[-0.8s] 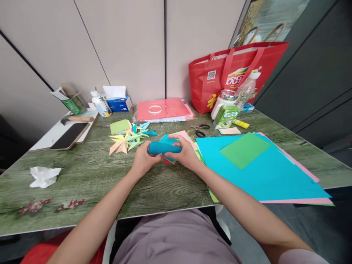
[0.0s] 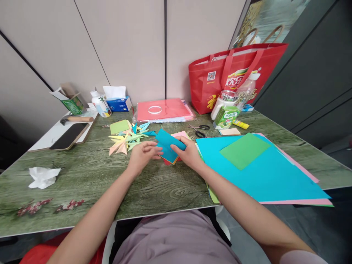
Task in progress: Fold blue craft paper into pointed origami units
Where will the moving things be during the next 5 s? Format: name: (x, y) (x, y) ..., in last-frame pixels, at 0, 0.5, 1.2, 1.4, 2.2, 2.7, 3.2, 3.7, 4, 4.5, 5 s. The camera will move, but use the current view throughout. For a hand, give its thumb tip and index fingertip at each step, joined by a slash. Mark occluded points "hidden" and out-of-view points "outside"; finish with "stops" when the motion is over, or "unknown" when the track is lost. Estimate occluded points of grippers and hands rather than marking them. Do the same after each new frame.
small blue paper square: (169, 142) (163, 147) (163, 144) (164, 143) (164, 143) (164, 140) (164, 139) (163, 139) stops
left hand: (159, 148)/(156, 144) (161, 148)/(162, 142) (156, 144)/(155, 135) (156, 144)/(152, 130) (167, 164)/(171, 158) (165, 153)/(155, 132) (164, 151)/(161, 140) (163, 151)/(163, 146) (162, 150)/(162, 147) (160, 148)/(160, 144) (160, 148)/(160, 145)
right hand: (171, 146)/(170, 142) (162, 161)/(160, 145) (173, 147)/(170, 145) (171, 148)/(167, 145) (173, 146)/(166, 145) (166, 156)/(165, 144) (166, 154)/(170, 145) (166, 154)/(169, 146) (166, 154)/(169, 145) (167, 155)/(167, 145) (167, 154)/(168, 142)

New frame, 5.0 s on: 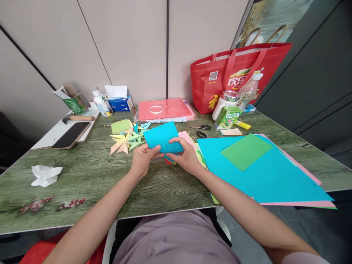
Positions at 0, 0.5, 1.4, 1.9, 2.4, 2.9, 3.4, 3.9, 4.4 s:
left hand: (161, 147)/(161, 144) (163, 149)/(163, 145) (166, 152)/(165, 150) (165, 151)/(164, 150) (162, 148)/(161, 148) (167, 152)/(165, 147) (164, 153)/(156, 145) (157, 147)/(146, 140) (164, 149)/(162, 150)

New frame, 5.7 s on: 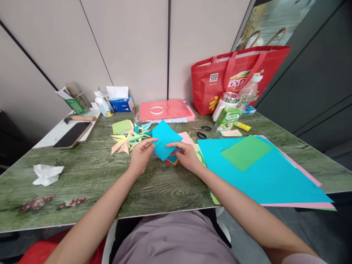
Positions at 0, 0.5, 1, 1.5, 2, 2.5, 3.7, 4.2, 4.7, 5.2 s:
small blue paper square: (166, 140) (167, 138) (168, 138) (169, 139) (168, 143) (168, 152) stops
left hand: (157, 145)/(158, 140) (161, 147)/(162, 143) (166, 152)/(164, 143) (165, 152)/(164, 145) (165, 153)/(163, 145) (167, 155)/(167, 148) (167, 155)/(165, 147) (165, 153)/(165, 147) (165, 152)/(164, 143) (167, 153)/(163, 141)
right hand: (174, 152)/(166, 147) (169, 148)/(170, 148) (171, 147)/(177, 146) (170, 149)/(175, 147) (168, 153)/(175, 152) (168, 156)/(167, 151) (168, 153)/(169, 149) (170, 151)/(170, 146) stops

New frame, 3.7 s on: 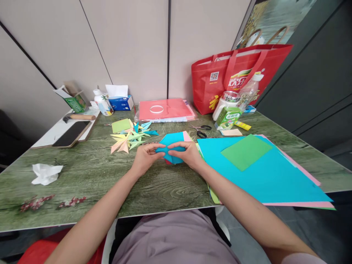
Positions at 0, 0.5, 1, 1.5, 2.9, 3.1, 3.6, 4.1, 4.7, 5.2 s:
small blue paper square: (168, 151) (170, 150) (170, 150) (170, 149) (169, 150) (169, 150) (169, 150) (170, 161) (169, 167) (169, 171)
left hand: (167, 155)/(165, 146) (164, 152)/(164, 146) (164, 151)/(164, 142) (167, 152)/(163, 140) (173, 156)/(172, 159) (172, 155)/(169, 160) (164, 149)/(163, 152) (166, 154)/(163, 160) (167, 156)/(163, 164) (166, 159)/(164, 165)
right hand: (168, 153)/(168, 148) (169, 150)/(169, 146) (169, 150)/(169, 146) (169, 150)/(169, 147) (170, 148)/(171, 145) (169, 149)/(170, 145) (180, 138)/(179, 136) (170, 152)/(170, 143) (168, 156)/(168, 151) (169, 155)/(167, 154)

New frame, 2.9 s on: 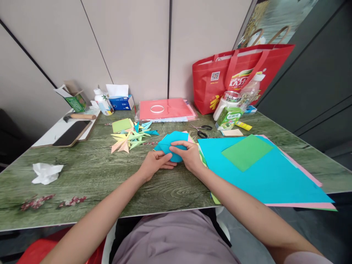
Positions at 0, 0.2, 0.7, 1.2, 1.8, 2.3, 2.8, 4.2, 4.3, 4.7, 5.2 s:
small blue paper square: (169, 150) (170, 150) (170, 149) (170, 160) (170, 167) (169, 171) (167, 171) (166, 172) (167, 170) (171, 163) (172, 160)
left hand: (174, 155)/(173, 159) (173, 155)/(170, 160) (165, 149)/(164, 152) (167, 154)/(163, 160) (168, 156)/(164, 164) (166, 158)/(164, 165) (164, 158)/(163, 164) (165, 158)/(163, 164) (165, 158)/(163, 164) (163, 155)/(158, 161) (161, 147)/(162, 150)
right hand: (170, 148)/(171, 144) (169, 148)/(171, 145) (180, 138)/(180, 136) (171, 152)/(171, 143) (168, 156)/(168, 151) (169, 155)/(168, 154) (170, 154)/(168, 149) (167, 156)/(167, 152) (168, 155)/(167, 151) (171, 150)/(171, 145) (173, 147)/(174, 143)

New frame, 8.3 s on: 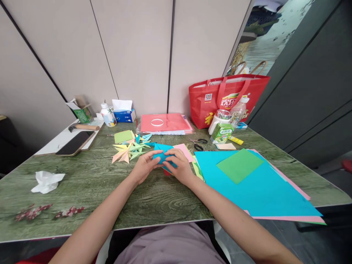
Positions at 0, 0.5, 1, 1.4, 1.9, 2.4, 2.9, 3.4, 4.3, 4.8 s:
small blue paper square: (163, 156) (167, 160) (169, 162) (167, 163) stops
left hand: (162, 159)/(164, 152) (165, 164)/(162, 146) (164, 162)/(164, 156) (163, 161)/(162, 159) (164, 163)/(161, 159) (165, 164)/(161, 161) (163, 159)/(162, 160) (163, 159)/(163, 161) (169, 166)/(166, 173) (165, 160)/(165, 165)
right hand: (165, 163)/(164, 163) (164, 164)/(167, 152) (166, 163)/(166, 156) (169, 159)/(164, 156) (167, 161)/(164, 158) (165, 162)/(166, 160) (167, 161)/(167, 159) (168, 161)/(167, 159) (168, 159)/(169, 157) (168, 159)/(170, 156)

